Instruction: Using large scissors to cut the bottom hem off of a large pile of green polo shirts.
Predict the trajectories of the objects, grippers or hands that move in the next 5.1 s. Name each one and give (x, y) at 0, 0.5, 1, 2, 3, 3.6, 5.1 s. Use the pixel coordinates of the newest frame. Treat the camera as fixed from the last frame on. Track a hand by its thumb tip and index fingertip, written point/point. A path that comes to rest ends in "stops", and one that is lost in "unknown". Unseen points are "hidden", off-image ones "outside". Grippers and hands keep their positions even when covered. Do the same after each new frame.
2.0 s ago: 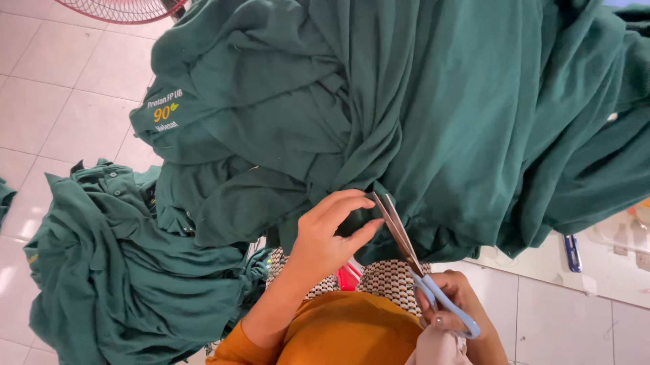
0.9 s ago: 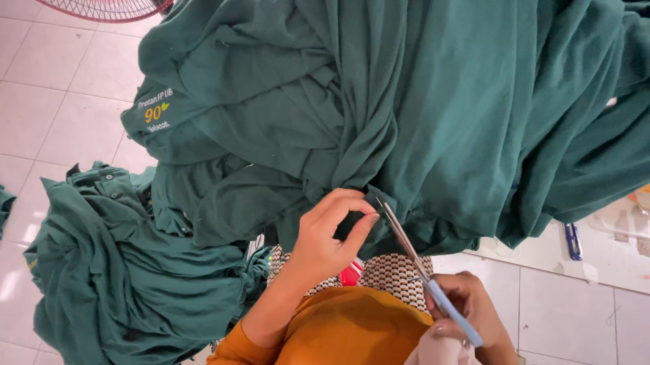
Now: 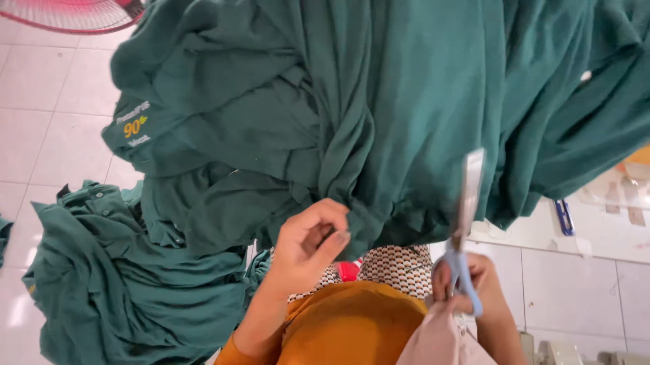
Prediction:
large scissors with light blue handles: (458, 241) (398, 241) (481, 204) (507, 188) (501, 154) (640, 187) (513, 166)
green long-sleeved polo shirt: (421, 117) (434, 115) (409, 123) (414, 108) (377, 109) (384, 103) (401, 94)
left hand: (344, 232)/(343, 237) (288, 303)/(294, 295) (281, 296)/(281, 302) (331, 289)/(334, 280) (171, 234)/(151, 238) (220, 243)/(224, 250) (424, 281)/(415, 188)
right hand: (451, 308)/(445, 286) (374, 274)/(397, 273) (429, 230)/(444, 232) (466, 214)/(480, 216) (441, 205)/(458, 199) (550, 203)/(576, 202) (416, 232)/(434, 213)

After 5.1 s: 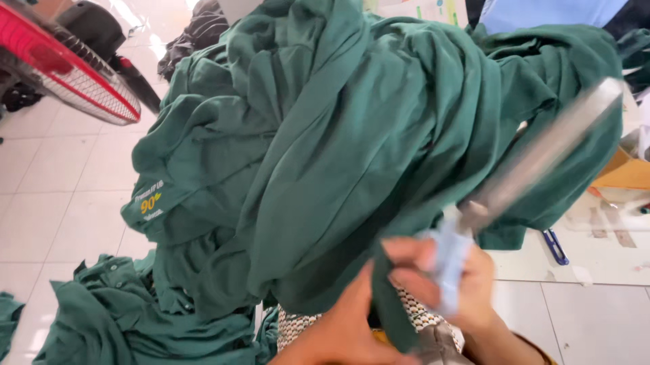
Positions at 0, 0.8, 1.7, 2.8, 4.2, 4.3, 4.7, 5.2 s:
large scissors with light blue handles: (475, 213) (386, 247) (413, 254) (496, 246) (441, 213) (444, 217) (444, 275) (469, 290)
green long-sleeved polo shirt: (371, 162) (350, 171) (360, 150) (363, 147) (363, 144) (366, 146) (346, 146) (343, 150)
left hand: (411, 328)/(395, 240) (283, 239)/(339, 227) (332, 281)/(336, 289) (286, 237)/(322, 201) (361, 254)/(349, 202) (359, 259)/(346, 205) (351, 259)/(339, 193) (374, 266)/(365, 220)
right hand: (402, 281)/(415, 261) (341, 314)/(364, 287) (377, 293)/(389, 282) (417, 268)/(439, 271) (385, 264)/(402, 257) (385, 268)/(402, 261) (432, 312)/(455, 300) (478, 315)/(502, 306)

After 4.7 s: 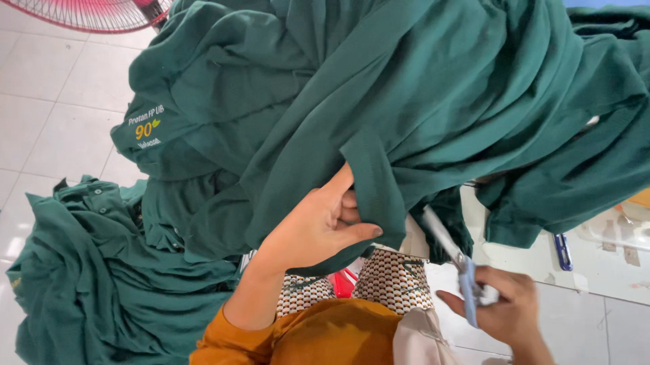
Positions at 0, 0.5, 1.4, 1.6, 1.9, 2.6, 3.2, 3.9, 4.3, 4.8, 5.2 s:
large scissors with light blue handles: (459, 261) (481, 279) (475, 283) (467, 283) (459, 285) (446, 286) (442, 285) (459, 293) (452, 290) (446, 288) (442, 286)
left hand: (380, 231)/(376, 156) (406, 243)/(404, 191) (408, 239)/(404, 170) (407, 232)/(379, 185) (407, 234)/(371, 205) (395, 235)/(368, 186) (402, 237)/(402, 234) (407, 243)/(379, 261) (412, 243)/(374, 261) (409, 247)/(414, 238) (409, 248)/(413, 242)
right hand: (438, 295)/(465, 287) (484, 305)/(514, 301) (479, 307)/(507, 311) (459, 305)/(488, 313) (450, 304)/(480, 315) (433, 304)/(462, 318) (429, 300)/(458, 317) (444, 309)/(483, 326) (435, 304)/(470, 324) (431, 302)/(460, 318) (421, 303)/(459, 317)

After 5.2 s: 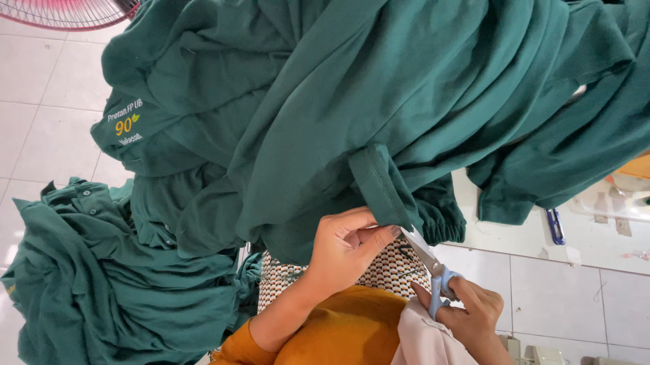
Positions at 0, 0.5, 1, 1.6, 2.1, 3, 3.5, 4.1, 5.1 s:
large scissors with light blue handles: (435, 267) (434, 265) (430, 267) (428, 262) (427, 260) (424, 255) (421, 254) (419, 253) (415, 252)
left hand: (397, 231)/(401, 224) (399, 231)/(402, 224) (394, 226)/(397, 225) (392, 226)/(398, 223) (395, 227)/(401, 220) (394, 227)/(402, 217) (394, 225)/(391, 227) (393, 224)/(401, 218) (393, 220)/(370, 236)
right hand: (415, 285)/(452, 297) (416, 282)/(449, 295) (411, 288)/(446, 296) (403, 290)/(442, 291) (405, 286)/(446, 295) (398, 285)/(442, 290) (405, 274)/(433, 287) (392, 286)/(429, 282) (388, 287)/(431, 285)

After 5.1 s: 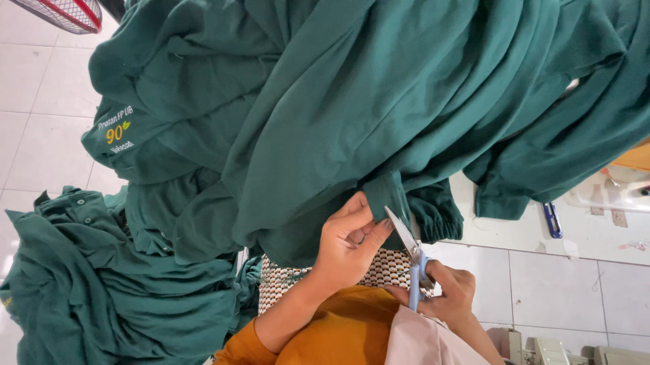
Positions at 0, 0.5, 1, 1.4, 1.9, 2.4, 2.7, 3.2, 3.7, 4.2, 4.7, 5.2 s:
large scissors with light blue handles: (414, 251) (413, 249) (415, 254) (422, 258) (422, 259) (419, 259) (421, 261) (423, 263) (421, 260) (420, 262) (423, 263) (425, 265)
left hand: (390, 222)/(368, 239) (385, 217)/(392, 200) (390, 224)/(399, 213) (398, 235)/(406, 215) (399, 235)/(406, 223) (388, 222)/(398, 215) (392, 229)/(400, 218) (396, 241)/(405, 224) (398, 242)/(401, 228) (386, 227)/(394, 221) (391, 238)/(399, 222) (390, 237)/(397, 224)
right hand: (388, 287)/(431, 284) (394, 277)/(428, 286) (392, 294)/(439, 292) (398, 296)/(445, 295) (398, 299)/(442, 291) (399, 286)/(435, 297) (397, 307)/(444, 296) (397, 307)/(450, 299) (401, 293)/(444, 296) (395, 307)/(441, 295) (396, 307)/(449, 300) (401, 306)/(451, 302)

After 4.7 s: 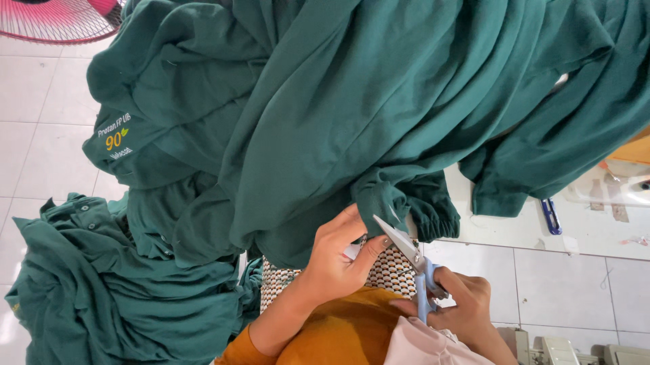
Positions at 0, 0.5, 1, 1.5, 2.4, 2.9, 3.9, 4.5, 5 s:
large scissors with light blue handles: (418, 262) (421, 263) (422, 266) (416, 265) (517, 241) (512, 238) (551, 208) (521, 251) (602, 82)
green long-sleeved polo shirt: (371, 93) (371, 94) (371, 95) (369, 94) (370, 110) (370, 121) (373, 130) (371, 114) (368, 113)
left hand: (382, 237)/(390, 221) (381, 236)/(388, 222) (385, 236)/(389, 228) (361, 218)/(355, 240) (315, 238)/(331, 251) (395, 296)/(394, 294) (345, 272)/(337, 269) (398, 350)/(388, 351) (405, 343)/outside
right hand: (392, 306)/(445, 298) (397, 305)/(448, 300) (398, 308)/(449, 303) (402, 303)/(424, 299) (447, 253)/(465, 252) (430, 278)/(437, 247) (485, 286)/(477, 244) (455, 256)/(466, 261) (503, 115)/(528, 115)

